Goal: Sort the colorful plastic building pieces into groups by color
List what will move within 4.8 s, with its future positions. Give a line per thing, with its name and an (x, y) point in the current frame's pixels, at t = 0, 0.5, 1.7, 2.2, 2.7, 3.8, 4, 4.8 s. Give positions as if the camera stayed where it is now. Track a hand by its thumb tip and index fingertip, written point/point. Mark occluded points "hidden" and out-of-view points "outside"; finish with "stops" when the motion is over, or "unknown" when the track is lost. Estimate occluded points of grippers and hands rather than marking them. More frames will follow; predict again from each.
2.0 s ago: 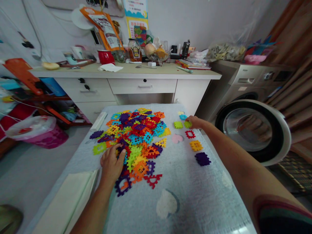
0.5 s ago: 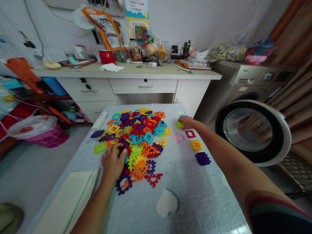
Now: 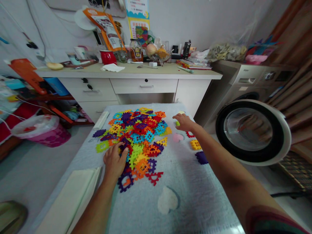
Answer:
light blue square frame piece: hidden (164, 130) (175, 132) (184, 114) (184, 116) (185, 116) (185, 116) hidden
right hand: (177, 127)/(172, 119) (162, 131)/(161, 127) (178, 135)/(174, 128) (188, 117)/(183, 113) (188, 119)/(183, 115) (189, 120)/(183, 115) (190, 119)/(183, 114) (182, 129)/(177, 122)

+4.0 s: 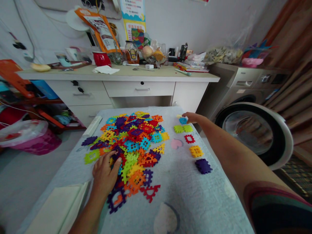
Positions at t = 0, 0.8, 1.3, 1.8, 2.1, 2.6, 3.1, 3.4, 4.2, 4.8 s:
light blue lattice square piece: (158, 129) (158, 129) (158, 129) (158, 129) (154, 143) (166, 134) (184, 118) (183, 119) (183, 121) (183, 122)
left hand: (118, 158)/(116, 153) (118, 158)/(116, 153) (118, 158)/(116, 153) (118, 158)/(114, 151) (118, 158)/(115, 152) (120, 159)/(116, 152) (119, 158)/(116, 152) (119, 158)/(116, 152) (121, 159)/(116, 152) (128, 164)/(120, 152)
right hand: (188, 123)/(181, 117) (180, 134)/(175, 127) (182, 134)/(176, 127) (170, 136)/(165, 127) (158, 143)/(155, 133) (168, 135)/(165, 125) (187, 121)/(184, 115) (186, 123)/(183, 117) (176, 129)/(172, 124) (163, 154)/(157, 151)

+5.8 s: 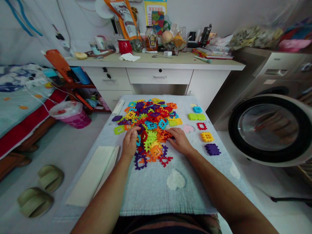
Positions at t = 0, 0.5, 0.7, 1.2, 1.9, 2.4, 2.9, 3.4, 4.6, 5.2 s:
red lattice square piece: (165, 136) (169, 135) (168, 137) (173, 134) (174, 135) (175, 134) (207, 121) (202, 125) (204, 125) (206, 125)
left hand: (135, 131)/(140, 129) (137, 131)/(139, 129) (139, 132)/(139, 129) (140, 132)/(139, 129) (136, 131)/(137, 129) (142, 134)/(141, 129) stops
right hand: (168, 139)/(165, 132) (176, 130)/(174, 130) (171, 135)/(171, 133) (171, 136)/(169, 132) (174, 139)/(172, 131) (175, 139)/(172, 129) (205, 126)/(202, 118) (203, 130)/(199, 124) (205, 131)/(201, 125) (205, 135)/(203, 128)

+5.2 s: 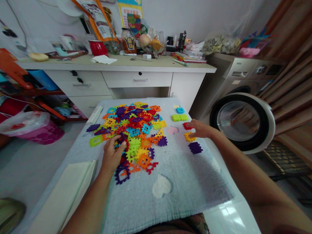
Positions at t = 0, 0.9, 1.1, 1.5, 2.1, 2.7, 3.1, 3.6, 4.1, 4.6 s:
right hand: (188, 135)/(186, 128) (186, 135)/(191, 129) (185, 136)/(190, 129) (189, 135)/(193, 129) (192, 138)/(199, 133) (193, 147)/(201, 140) (194, 147)/(203, 142) (192, 138)/(197, 135) (190, 134)/(195, 129) (158, 129)/(158, 127)

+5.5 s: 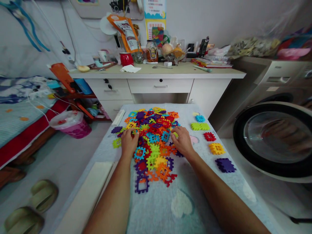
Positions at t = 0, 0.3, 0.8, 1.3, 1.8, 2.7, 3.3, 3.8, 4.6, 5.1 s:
purple lattice square piece: hidden (161, 128) (170, 130) (175, 136) (180, 135) (227, 162) (227, 163) (226, 163) (226, 163) hidden
solid purple square piece: (179, 153) (179, 153) (179, 153) (179, 153) (179, 153) (179, 153) (179, 153) (183, 152) (187, 157) (209, 160)
left hand: (137, 132)/(135, 130) (138, 133)/(136, 130) (138, 132)/(136, 130) (133, 133)/(129, 131) (134, 133)/(130, 133) (133, 135)/(131, 134) (134, 134)/(131, 134) (138, 142)/(134, 139) stops
right hand: (171, 133)/(170, 133) (160, 130)/(156, 125) (171, 128)/(169, 123) (173, 139)/(174, 133) (177, 139)/(180, 131) (225, 166)/(229, 159) (208, 160)/(209, 152) (184, 157)/(183, 148) (188, 166)/(188, 158) (206, 163)/(206, 152)

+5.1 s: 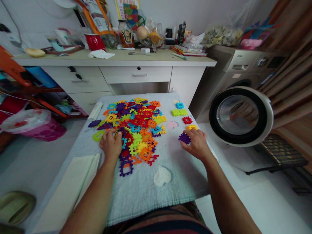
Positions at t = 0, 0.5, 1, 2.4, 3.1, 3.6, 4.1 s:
solid purple square piece: (185, 138) (199, 139) stops
purple square frame piece: hidden hidden hidden (157, 135) (163, 137) (166, 137) (201, 135)
right hand: (182, 142)/(182, 133) (197, 140)/(202, 135) (193, 141)/(201, 132) (159, 138)/(153, 135) (163, 131)/(160, 132) (165, 142)/(164, 133) (201, 141)/(194, 131)

